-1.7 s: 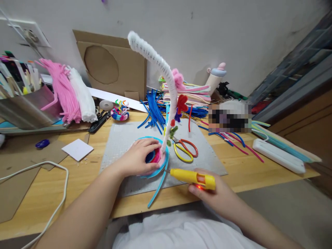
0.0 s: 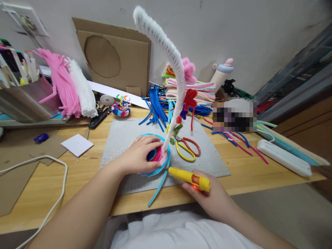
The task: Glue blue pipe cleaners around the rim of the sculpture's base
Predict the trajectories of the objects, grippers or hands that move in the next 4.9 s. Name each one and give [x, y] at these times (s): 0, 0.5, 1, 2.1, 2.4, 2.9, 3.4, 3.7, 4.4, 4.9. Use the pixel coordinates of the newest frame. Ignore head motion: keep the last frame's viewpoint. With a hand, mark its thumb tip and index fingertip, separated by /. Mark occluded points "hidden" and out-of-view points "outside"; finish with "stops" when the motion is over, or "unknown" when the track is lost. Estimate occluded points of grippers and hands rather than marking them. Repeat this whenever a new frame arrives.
yellow hot glue gun: [191, 179] [192, 177] [190, 178] [187, 182] [185, 182] [190, 178] [189, 183] [187, 183] [222, 157] [225, 144]
light blue pipe cleaner piece: [159, 187] [159, 187] [159, 187] [159, 187] [159, 187] [159, 187] [159, 187] [159, 187] [159, 187] [165, 176]
left hand: [161, 165]/[164, 147] [161, 165]/[164, 147] [160, 165]/[165, 147] [161, 165]/[164, 146] [161, 165]/[164, 147] [160, 165]/[164, 146] [160, 166]/[164, 146] [161, 166]/[164, 147] [160, 164]/[163, 149] [159, 190]/[161, 186]
right hand: [183, 182]/[194, 189] [184, 180]/[195, 187] [183, 181]/[194, 186] [180, 186]/[191, 190] [179, 188]/[191, 192] [183, 183]/[194, 188] [183, 186]/[192, 190] [181, 187]/[192, 192] [224, 156]/[215, 158] [226, 144]/[222, 147]

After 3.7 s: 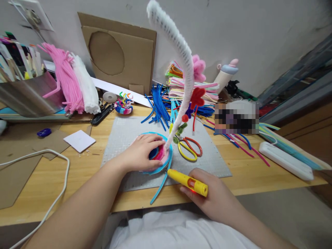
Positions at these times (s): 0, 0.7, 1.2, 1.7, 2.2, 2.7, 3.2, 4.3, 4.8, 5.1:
pipe cleaner sculpture with round base and white stem: [156, 153] [156, 155] [151, 151] stops
yellow hot glue gun: [189, 182] [225, 157] [227, 145] stops
light blue pipe cleaner piece: [162, 185] [162, 185] [167, 175] [166, 174] [165, 173] [164, 171] [163, 169] stops
left hand: [163, 164]/[166, 146] [162, 163]/[166, 148] [160, 188]/[163, 184] [154, 188]/[161, 182] [154, 190]/[162, 185] [151, 188]/[160, 181] [151, 187]/[162, 176] [148, 184]/[159, 175] [146, 182]/[157, 175] [153, 177]/[159, 171]
right hand: [182, 186]/[193, 191] [226, 156]/[217, 158] [229, 145]/[224, 148] [209, 160]/[204, 165] [186, 171]/[170, 162] [184, 171]/[169, 163] [184, 171]/[169, 163] [183, 170]/[169, 155] [182, 170]/[167, 163] [181, 171]/[166, 163]

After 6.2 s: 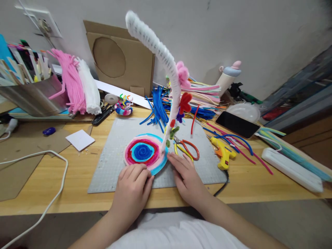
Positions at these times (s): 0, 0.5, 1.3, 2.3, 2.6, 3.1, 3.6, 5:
right hand: [178, 172]/[165, 157] [174, 173]/[161, 163] [165, 154]/[164, 154] [175, 155]/[171, 152] [164, 160]/[164, 161] [168, 164]/[161, 162] [172, 176]/[158, 172] [173, 176]/[161, 172]

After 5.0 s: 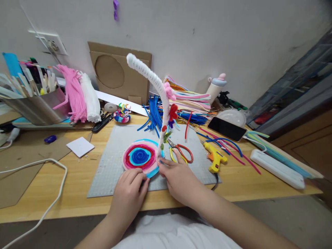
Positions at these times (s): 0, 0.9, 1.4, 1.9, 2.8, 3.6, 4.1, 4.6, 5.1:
pipe cleaner sculpture with round base and white stem: [142, 157] [140, 155] [146, 166] [148, 160] [155, 162] [158, 156] [157, 152] stops
light blue pipe cleaner piece: [153, 173] [149, 171] [148, 188] [144, 176] [138, 171] [145, 164] [142, 151] [140, 152] [139, 156]
left hand: [146, 179]/[146, 180] [137, 175]/[139, 178] [137, 188]/[138, 191] [137, 176]/[136, 175] [141, 171]/[140, 170] [146, 163]/[147, 164] [151, 148]/[149, 152] [152, 149]/[150, 153] [152, 152]/[150, 157]
right hand: [168, 177]/[157, 175] [165, 164]/[161, 144] [176, 187]/[170, 158] [170, 179]/[169, 161] [178, 166]/[171, 160] [175, 165]/[169, 148] [167, 159]/[162, 147] [166, 157]/[162, 149] [166, 158]/[162, 152]

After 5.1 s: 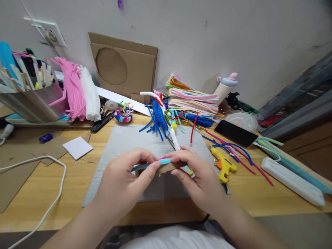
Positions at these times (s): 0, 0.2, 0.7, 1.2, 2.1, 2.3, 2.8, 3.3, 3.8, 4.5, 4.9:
pipe cleaner sculpture with round base and white stem: [163, 164] [162, 166] [163, 172] [165, 168] [162, 167] stops
scissors with red and yellow handles: [175, 147] [175, 147] [175, 147] [175, 147] [181, 156] [181, 156] [214, 171] [219, 186] [208, 198] [201, 195] [201, 194]
light blue pipe cleaner piece: [142, 167] [143, 171] [148, 187] [166, 197] [157, 191] [159, 190] [162, 193] [157, 192] [160, 192] [161, 193] [161, 194]
left hand: [158, 163]/[155, 169] [154, 165]/[154, 167] [156, 228]/[163, 168] [162, 183]/[176, 161] [155, 190]/[168, 154] [156, 191]/[168, 154] [158, 195]/[173, 156] [155, 193]/[169, 155] [158, 194]/[171, 153] [159, 196]/[170, 154] [159, 197]/[170, 154]
right hand: [173, 169]/[169, 163] [173, 171]/[171, 166] [177, 177]/[179, 145] [180, 171]/[175, 150] [181, 159]/[183, 154] [184, 163]/[183, 159] [219, 164]/[198, 174] [221, 165]/[212, 202] [212, 179]/[212, 230] [206, 178]/[201, 220] [203, 177]/[198, 214]

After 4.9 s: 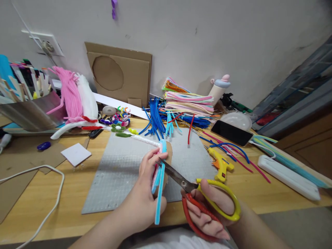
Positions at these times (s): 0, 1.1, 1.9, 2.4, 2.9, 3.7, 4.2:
pipe cleaner sculpture with round base and white stem: [161, 168] [162, 169] [162, 173] [160, 179] [159, 176] [157, 177] [156, 176]
scissors with red and yellow handles: [197, 194] [198, 197] [188, 158] stops
light blue pipe cleaner piece: [159, 197] [167, 194] [176, 227] hidden hidden hidden hidden
left hand: [157, 200]/[166, 156] [157, 196]/[168, 159] [160, 188]/[169, 164] [156, 191]/[159, 178] [153, 188]/[160, 181] [153, 186]/[155, 176] [153, 183]/[155, 177]
right hand: [199, 178]/[196, 215] [203, 208]/[193, 208] [179, 163]/[176, 141] [169, 183]/[160, 170] [165, 185]/[157, 172] [164, 182]/[157, 169] [163, 181]/[156, 165]

